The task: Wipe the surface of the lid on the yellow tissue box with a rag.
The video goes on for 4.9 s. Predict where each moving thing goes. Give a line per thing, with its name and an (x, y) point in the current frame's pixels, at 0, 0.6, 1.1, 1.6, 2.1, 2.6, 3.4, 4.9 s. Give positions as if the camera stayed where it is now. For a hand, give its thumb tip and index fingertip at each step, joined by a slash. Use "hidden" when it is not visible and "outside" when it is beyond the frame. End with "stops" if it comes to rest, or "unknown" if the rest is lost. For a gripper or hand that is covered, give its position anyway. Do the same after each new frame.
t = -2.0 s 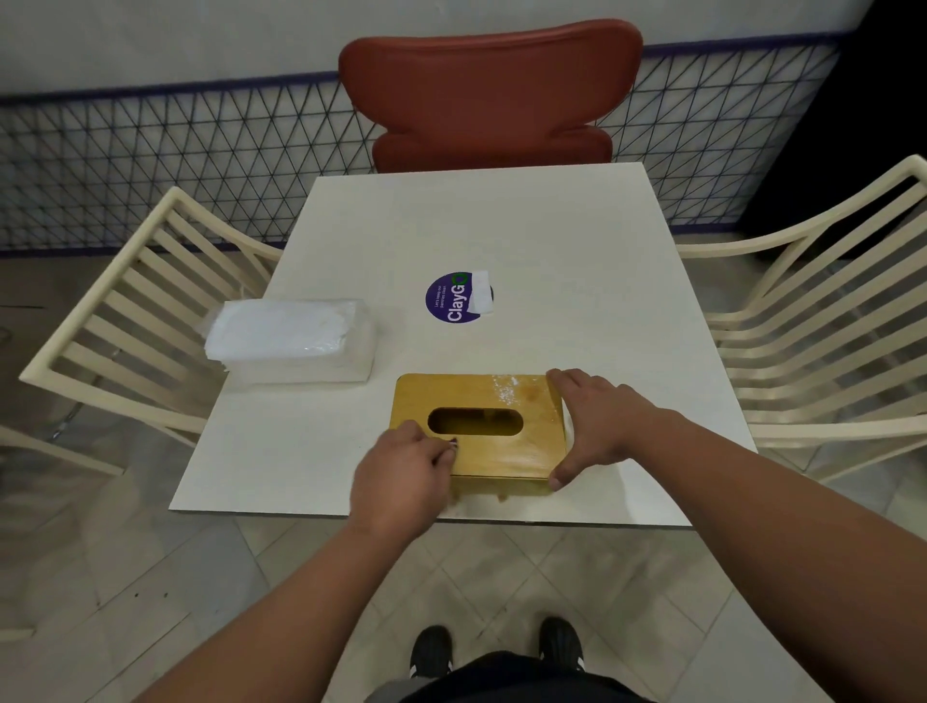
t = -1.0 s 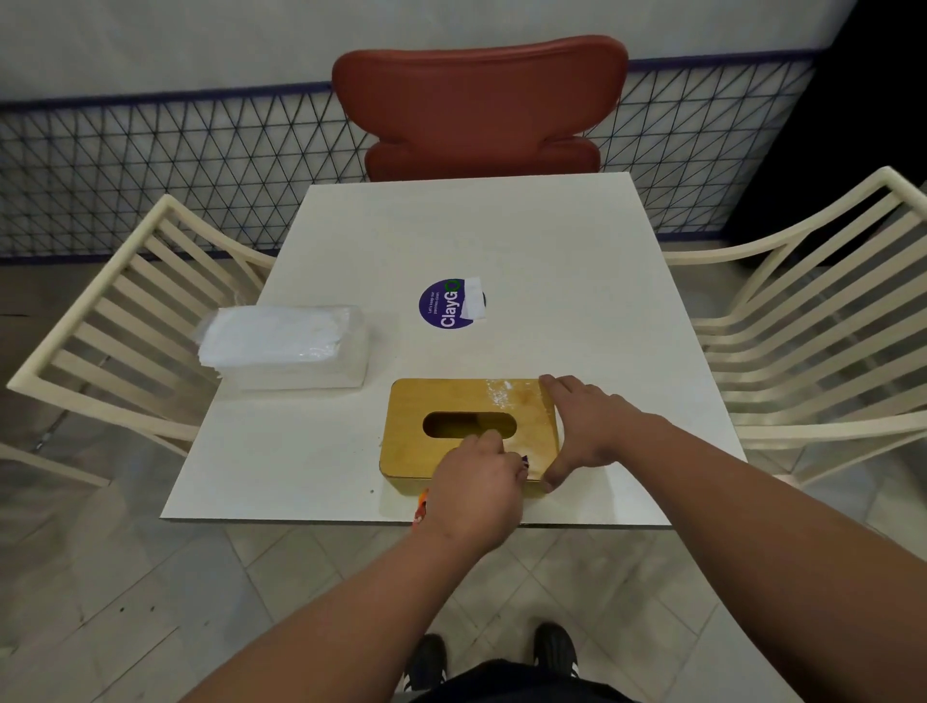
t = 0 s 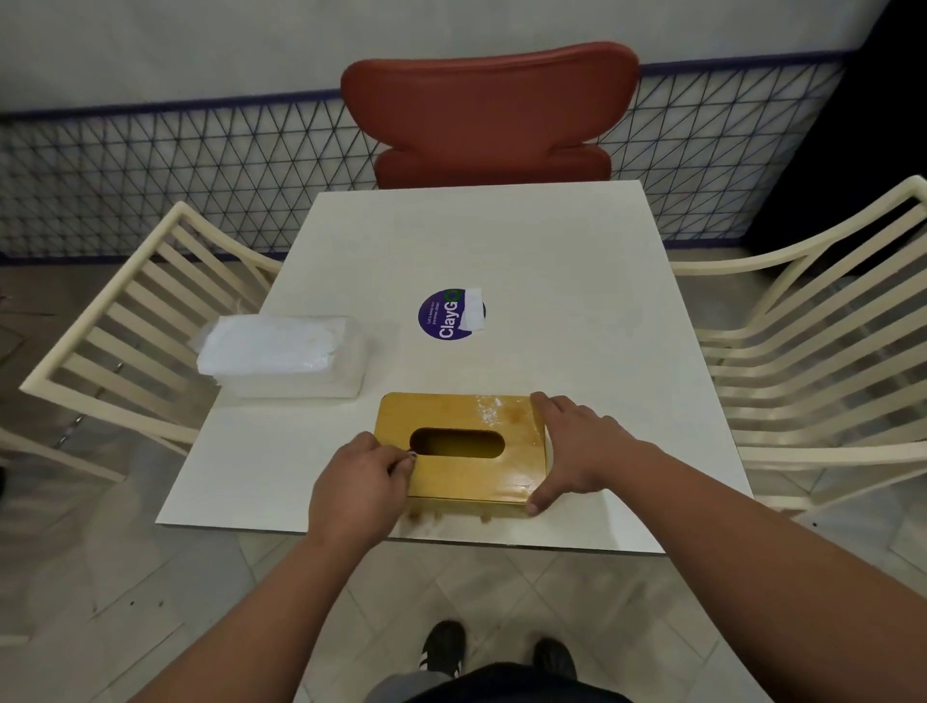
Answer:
colorful patterned rag: (408, 457) (504, 401) (485, 390) (506, 404) (497, 400) (526, 379) (555, 411) (520, 428)
left hand: (407, 453)/(409, 459) (503, 396)/(504, 394) (479, 384)/(481, 386) (502, 398)/(502, 399) (498, 395)/(495, 398) (513, 336)/(528, 337) (496, 511)/(485, 392) (497, 509)/(487, 393)
right hand: (527, 513)/(530, 393) (527, 512)/(531, 393) (527, 514)/(532, 392) (527, 513)/(533, 392) (526, 510)/(532, 391) (500, 350)/(508, 335) (550, 414)/(537, 383) (517, 435)/(509, 419)

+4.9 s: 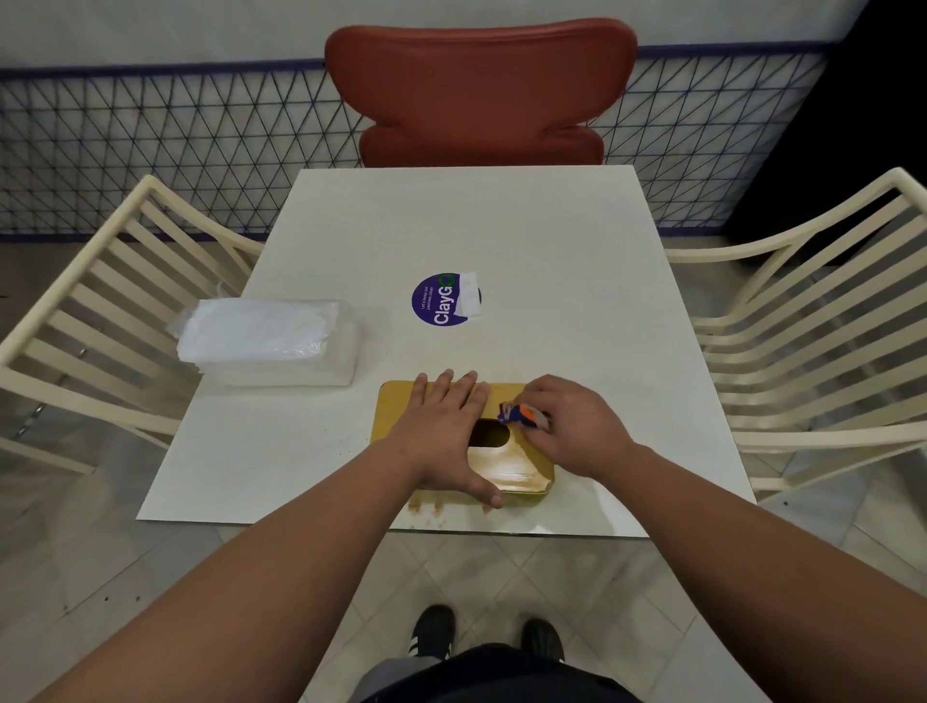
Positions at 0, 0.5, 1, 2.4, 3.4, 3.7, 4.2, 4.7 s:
colorful patterned rag: (524, 416) (536, 443) (545, 478) (480, 488) (536, 418) (453, 407) (457, 397) (517, 387)
slotted wooden tissue box lid: (468, 436) (466, 435) (460, 433) (455, 439) (453, 438) (447, 438) (443, 437) (456, 438)
yellow plastic tissue box: (468, 455) (465, 455) (455, 452) (452, 464) (451, 461) (445, 460) (441, 458) (456, 460)
left hand: (503, 499)/(489, 380) (503, 498)/(488, 381) (502, 498)/(490, 380) (440, 502)/(431, 382) stops
right hand: (522, 423)/(513, 407) (530, 451)/(519, 436) (536, 489)/(533, 465) (483, 501)/(480, 481) (538, 424)/(543, 431) (454, 412)/(452, 404) (462, 396)/(453, 391) (521, 386)/(524, 407)

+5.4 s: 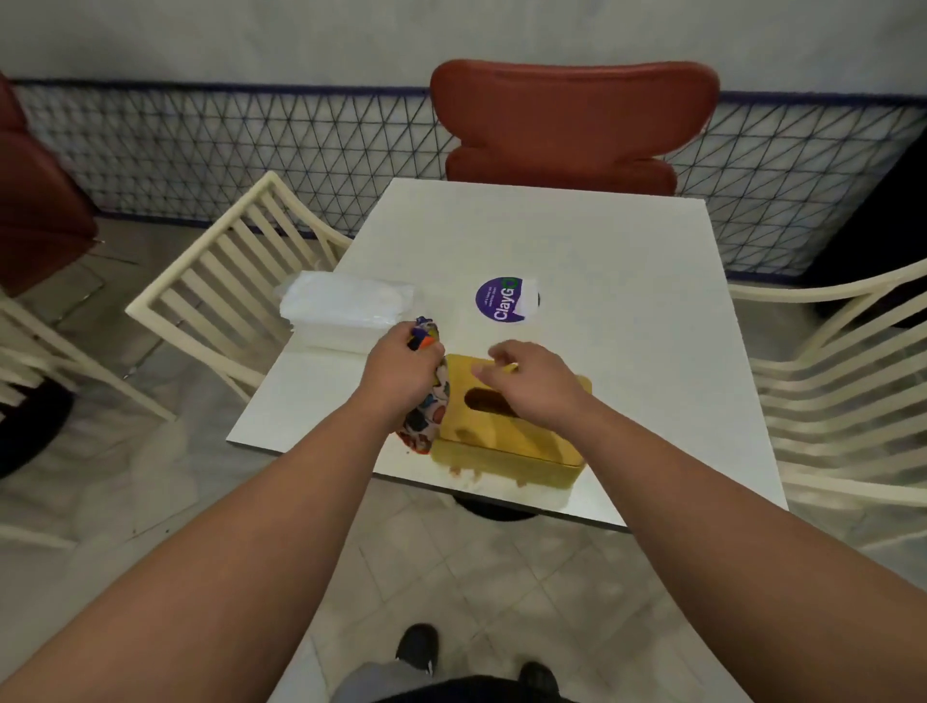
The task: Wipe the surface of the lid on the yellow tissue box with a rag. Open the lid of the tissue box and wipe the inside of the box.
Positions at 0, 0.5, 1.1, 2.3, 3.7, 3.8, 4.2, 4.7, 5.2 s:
colorful patterned rag: (427, 394) (387, 447) (399, 449) (392, 423) (395, 399) (417, 379) (452, 363) (449, 365) (435, 368)
slotted wooden tissue box lid: (507, 410) (503, 402) (634, 399) (641, 456) stops
yellow plastic tissue box: (507, 448) (507, 448) (507, 448) (507, 448) (498, 418) (499, 417) (502, 415) stops
left hand: (439, 340)/(435, 338) (418, 395)/(401, 400) (432, 404)/(417, 404) (414, 383)/(403, 377) (411, 382)/(411, 378) (431, 373)/(430, 365) (452, 365)/(451, 358) (448, 364)/(446, 357) (436, 366)/(433, 368)
right hand: (472, 359)/(485, 351) (484, 453)/(481, 405) (589, 367)/(636, 384) (606, 346)/(632, 348) (480, 367)/(478, 373) (481, 366)/(478, 372) (483, 363)/(477, 368) stops

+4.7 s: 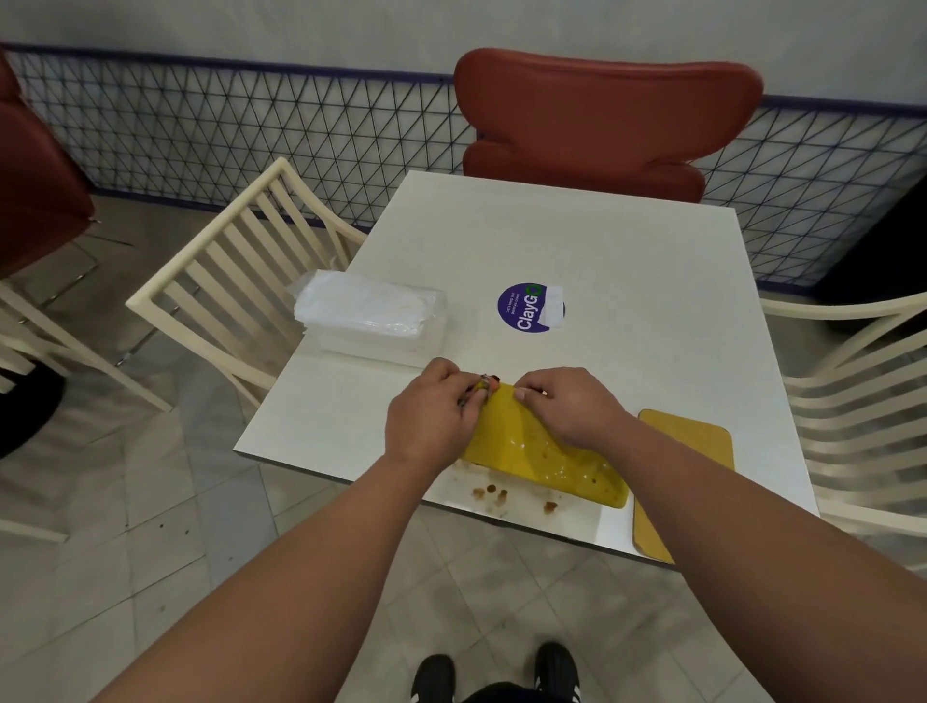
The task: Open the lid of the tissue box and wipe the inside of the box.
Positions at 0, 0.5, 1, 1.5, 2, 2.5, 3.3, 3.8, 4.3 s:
colorful patterned rag: (482, 386) (467, 388) (462, 411) (476, 450) (488, 454) (503, 448) (485, 415) (506, 412) (497, 390)
left hand: (482, 386)/(479, 377) (468, 386)/(463, 387) (464, 408)/(456, 410) (478, 457)/(473, 446) (490, 465)/(485, 453) (504, 457)/(500, 451) (482, 415)/(476, 408) (505, 413)/(500, 406) (492, 392)/(488, 385)
right hand: (520, 383)/(511, 386) (519, 381)/(513, 384) (520, 381)/(513, 384) (520, 381)/(514, 382) (519, 381)/(513, 383) (518, 383)/(513, 384) (529, 376)/(517, 379) (551, 385)/(540, 393) (552, 385)/(541, 392)

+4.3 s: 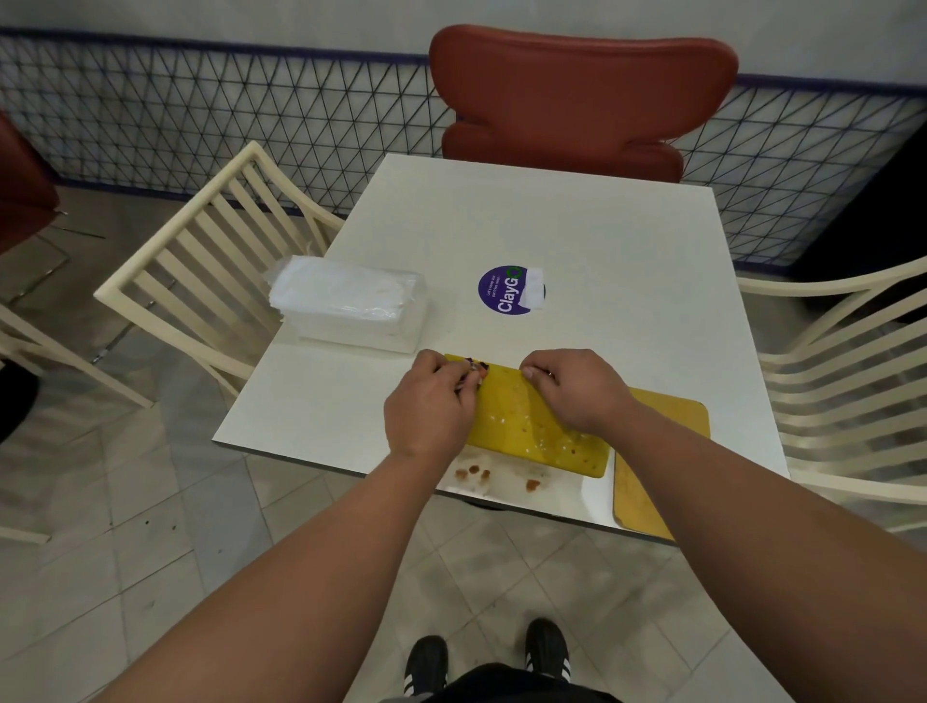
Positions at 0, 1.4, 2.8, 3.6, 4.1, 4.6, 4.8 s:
colorful patterned rag: (475, 370) (461, 408) (504, 353) (506, 387) (505, 408) (462, 397) (506, 414)
yellow plastic tissue box: (523, 415) (527, 397) stops
left hand: (470, 372)/(466, 366) (458, 410)/(456, 405) (507, 344)/(502, 343) (505, 385)/(501, 385) (504, 409)/(501, 407) (463, 403)/(460, 401) (505, 421)/(502, 421)
right hand: (529, 363)/(519, 371) (532, 447)/(547, 356) (526, 447)/(539, 356) stops

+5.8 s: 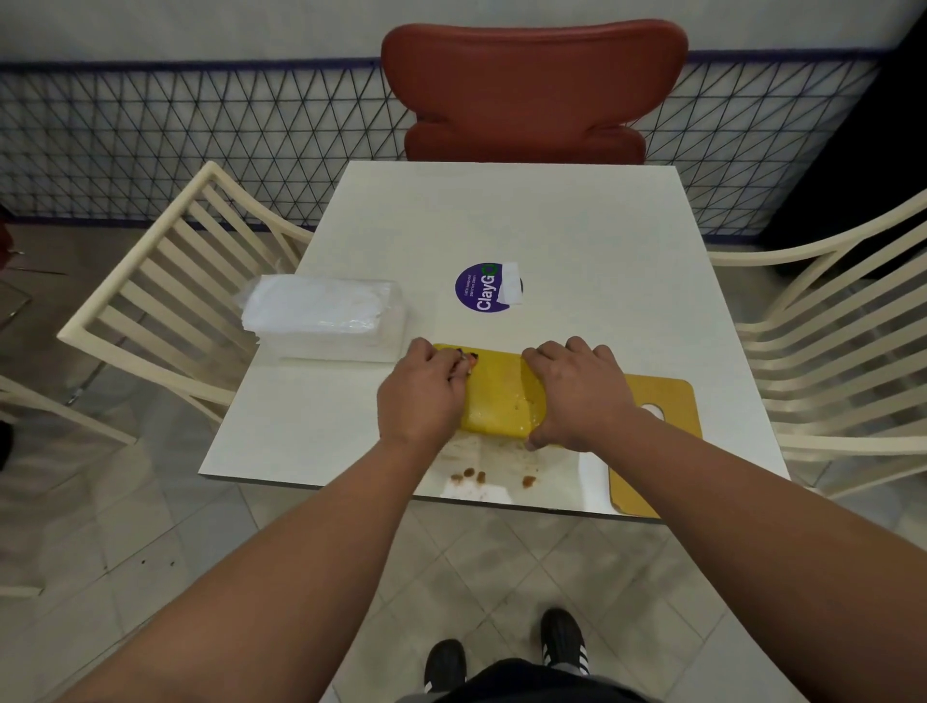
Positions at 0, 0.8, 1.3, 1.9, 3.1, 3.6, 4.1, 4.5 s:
colorful patterned rag: (466, 357) (477, 384) (510, 353) (534, 364) (519, 402) (498, 425) (527, 427) (521, 424)
left hand: (460, 359)/(458, 359) (471, 387)/(472, 385) (505, 353)/(501, 350) (532, 360)/(526, 357) (520, 397)/(515, 395) (503, 433)/(497, 432) (532, 433)/(519, 434) (525, 432)/(514, 430)
right hand: (519, 443)/(522, 351) (543, 452)/(566, 343) (554, 449)/(569, 350) (556, 450)/(568, 353) (556, 449)/(569, 349) stops

